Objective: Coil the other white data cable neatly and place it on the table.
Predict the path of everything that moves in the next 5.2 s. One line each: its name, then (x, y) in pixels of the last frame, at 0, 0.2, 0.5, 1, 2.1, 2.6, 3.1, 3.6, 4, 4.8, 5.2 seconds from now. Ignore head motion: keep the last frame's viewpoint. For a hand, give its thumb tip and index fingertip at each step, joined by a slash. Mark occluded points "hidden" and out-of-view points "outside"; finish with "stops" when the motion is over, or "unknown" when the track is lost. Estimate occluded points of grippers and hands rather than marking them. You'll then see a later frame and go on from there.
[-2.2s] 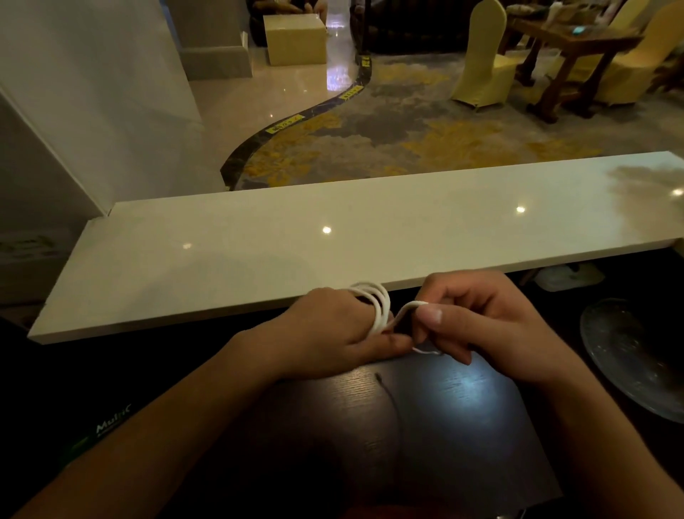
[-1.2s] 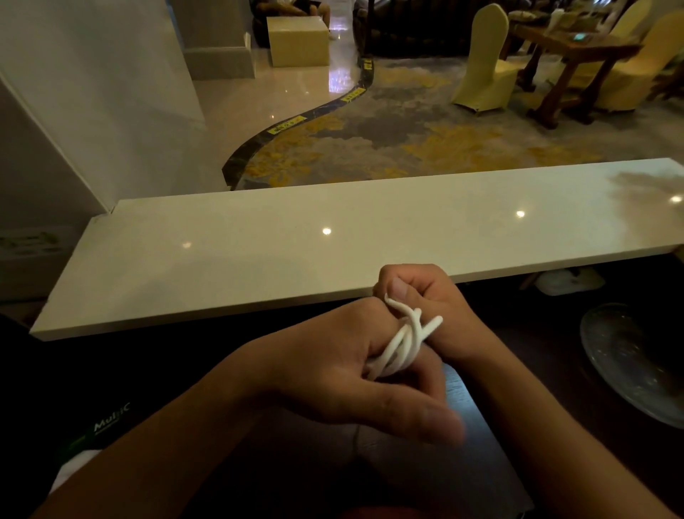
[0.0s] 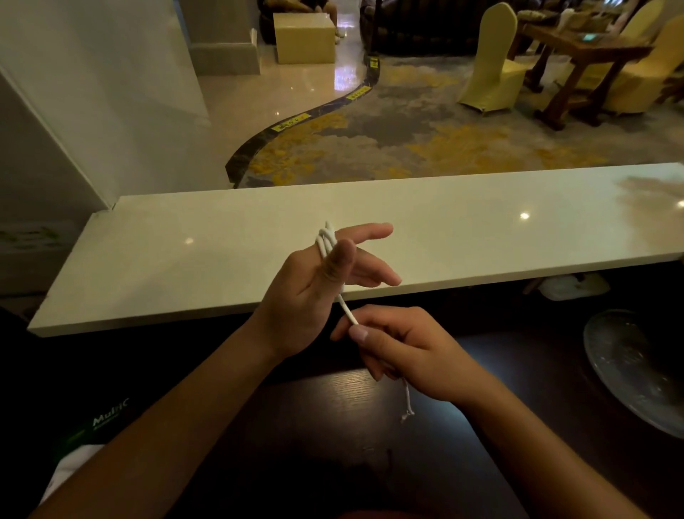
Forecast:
white data cable: (329, 248) (343, 259) (356, 278) (364, 280) (403, 337) (373, 319) (320, 263) (333, 281) (362, 303) (347, 299) (370, 319)
left hand: (348, 235)/(395, 246) (375, 263)/(385, 279) (373, 275)/(360, 320) (378, 276)/(369, 342) (443, 364)/(435, 373) (434, 326)/(441, 326) (364, 251)/(373, 236) (359, 273)/(355, 319) (383, 308)/(364, 355) (378, 309)/(361, 344) (404, 331)/(371, 379)
right hand: (354, 325)/(337, 335) (355, 336)/(348, 345) (368, 325)/(355, 331) (383, 302)/(377, 320) (398, 283)/(408, 291) (376, 276)/(387, 300) (360, 312)/(361, 345) (374, 311)/(359, 325) (386, 292)/(396, 300) (391, 300)/(387, 296) (381, 290)/(367, 295)

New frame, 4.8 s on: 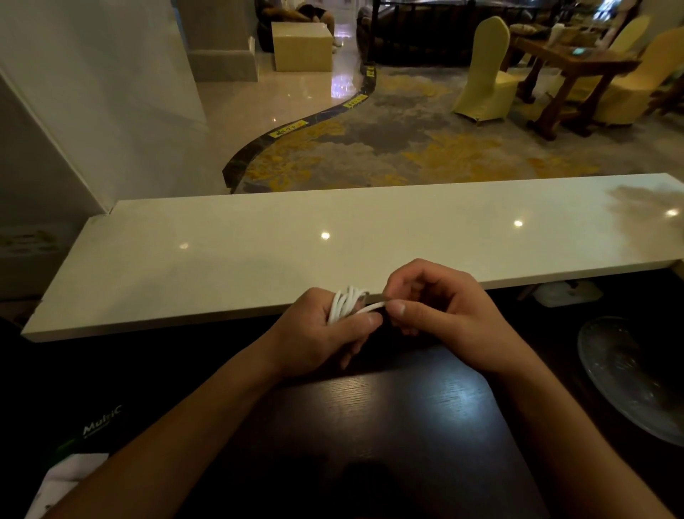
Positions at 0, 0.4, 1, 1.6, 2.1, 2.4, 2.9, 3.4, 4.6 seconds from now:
white data cable: (347, 304) (371, 324) (379, 308) (386, 330) (387, 332) (409, 327) (391, 326) (385, 335) (396, 356)
left hand: (378, 314)/(361, 349) (404, 336)/(371, 384) (407, 310)/(396, 350) (378, 286)/(380, 323) (376, 282)/(347, 326) (353, 278)/(328, 310) (378, 302)/(358, 313) (383, 335)/(372, 314) (380, 365)/(348, 364)
right hand: (391, 306)/(388, 301) (381, 295)/(367, 300) (393, 277)/(391, 293) (393, 278)/(401, 295) (391, 291)/(391, 298) (415, 284)/(419, 295) (399, 284)/(401, 290) (389, 297)/(388, 305) (390, 307)/(390, 322)

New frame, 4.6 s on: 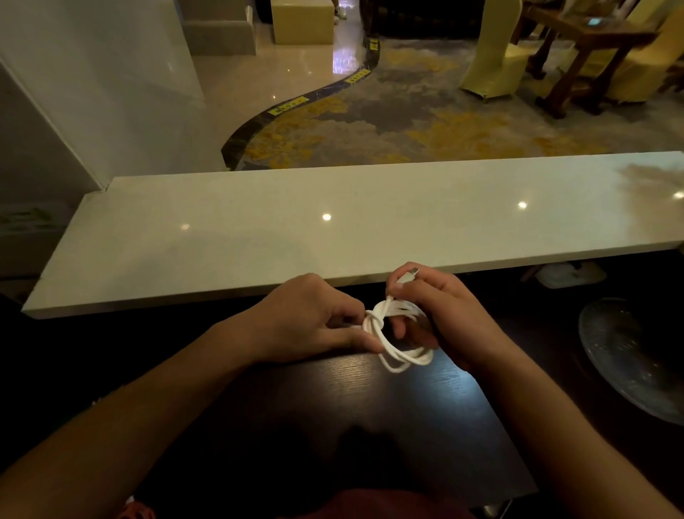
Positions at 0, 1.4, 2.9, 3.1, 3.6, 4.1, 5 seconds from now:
white data cable: (399, 334) (392, 321) (380, 333) (381, 334) (375, 329) stops
left hand: (382, 342)/(350, 341) (402, 338)/(397, 326) (358, 377)/(375, 350) (356, 363)/(372, 357) (371, 346)/(361, 332) (384, 352)/(387, 326) (385, 350)/(390, 315)
right hand: (393, 285)/(392, 299) (389, 288)/(387, 298) (378, 289)/(374, 304) (379, 289)/(375, 302) (377, 295)/(370, 301) (375, 293)/(371, 302) (370, 295)/(363, 307)

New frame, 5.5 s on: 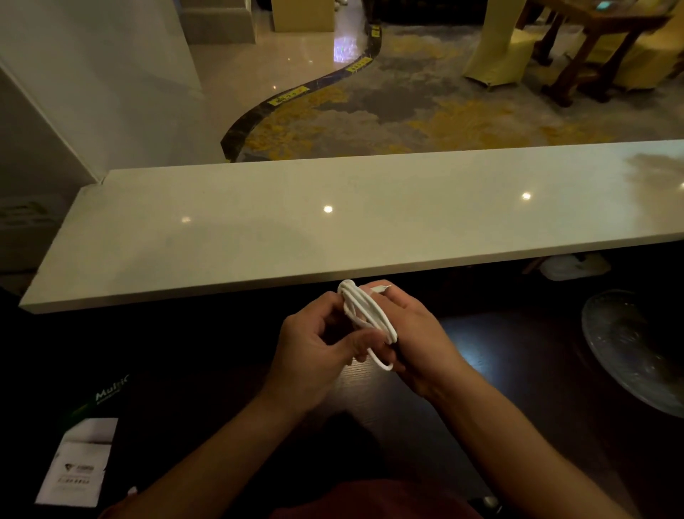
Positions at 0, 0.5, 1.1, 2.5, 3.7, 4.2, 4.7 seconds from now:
white data cable: (368, 317) (370, 321) (372, 327) (368, 334) (347, 329) (349, 322) (346, 322)
left hand: (386, 329)/(372, 313) (376, 340)/(384, 310) (373, 343)/(387, 320) (379, 368)/(381, 330) (339, 320)/(356, 305) (350, 310)/(352, 299) (338, 305)/(350, 296)
right hand: (362, 291)/(354, 305) (370, 296)/(363, 307) (370, 297)/(364, 311) (367, 298)/(360, 309) (381, 293)/(367, 307) (360, 302)/(348, 315) (354, 337)/(337, 320)

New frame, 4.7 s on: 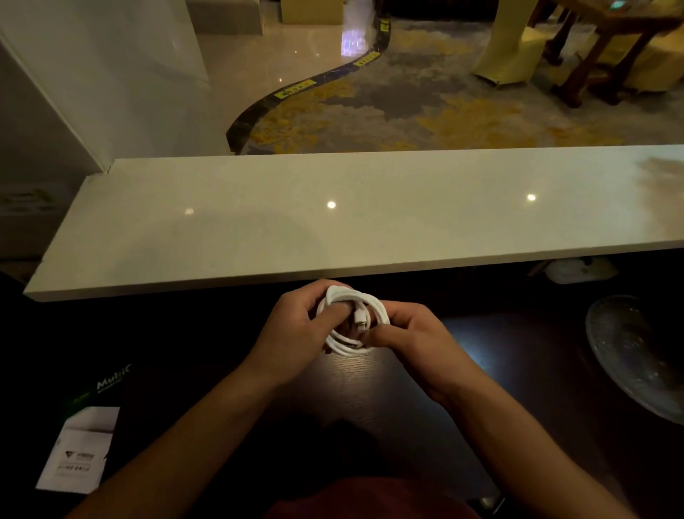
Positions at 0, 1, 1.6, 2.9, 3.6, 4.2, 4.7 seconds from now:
white data cable: (353, 320) (362, 309) (362, 294) (341, 316) (291, 445) outside outside
left hand: (344, 303)/(357, 294) (358, 278)/(381, 252) (346, 282)/(374, 251) (327, 290)/(336, 276) (262, 441)/(266, 427) outside outside
right hand: (360, 335)/(343, 317) (379, 275)/(382, 273) (412, 257)/(414, 262) (375, 328)/(366, 336) (312, 457)/(312, 429) (121, 515)/(128, 495) (110, 509)/(129, 490)

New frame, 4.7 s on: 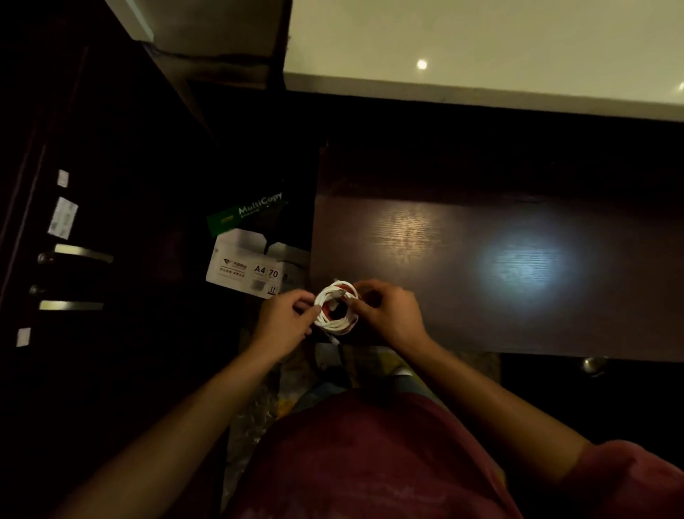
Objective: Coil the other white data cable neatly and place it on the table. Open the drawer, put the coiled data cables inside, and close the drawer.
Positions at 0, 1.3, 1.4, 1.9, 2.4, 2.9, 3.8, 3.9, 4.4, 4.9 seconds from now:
dark wooden drawer with metal handle: hidden hidden hidden (463, 339) (463, 339) (463, 339) (463, 339) (468, 336) (469, 342) (472, 405)
left hand: (318, 307)/(317, 302) (325, 307)/(317, 303) (326, 306)/(316, 297) (404, 268)/(403, 219) (542, 288)/(564, 238) (519, 315)/(552, 289) (508, 335)/(538, 320) stops
right hand: (347, 297)/(351, 288) (376, 284)/(381, 270) (391, 277)/(396, 254) (521, 311)/(559, 272) (666, 422)/outside (551, 441)/(591, 462) (460, 347)/(454, 342) (458, 346)/(454, 342) (466, 352)/(456, 345) (466, 419)/(454, 412)

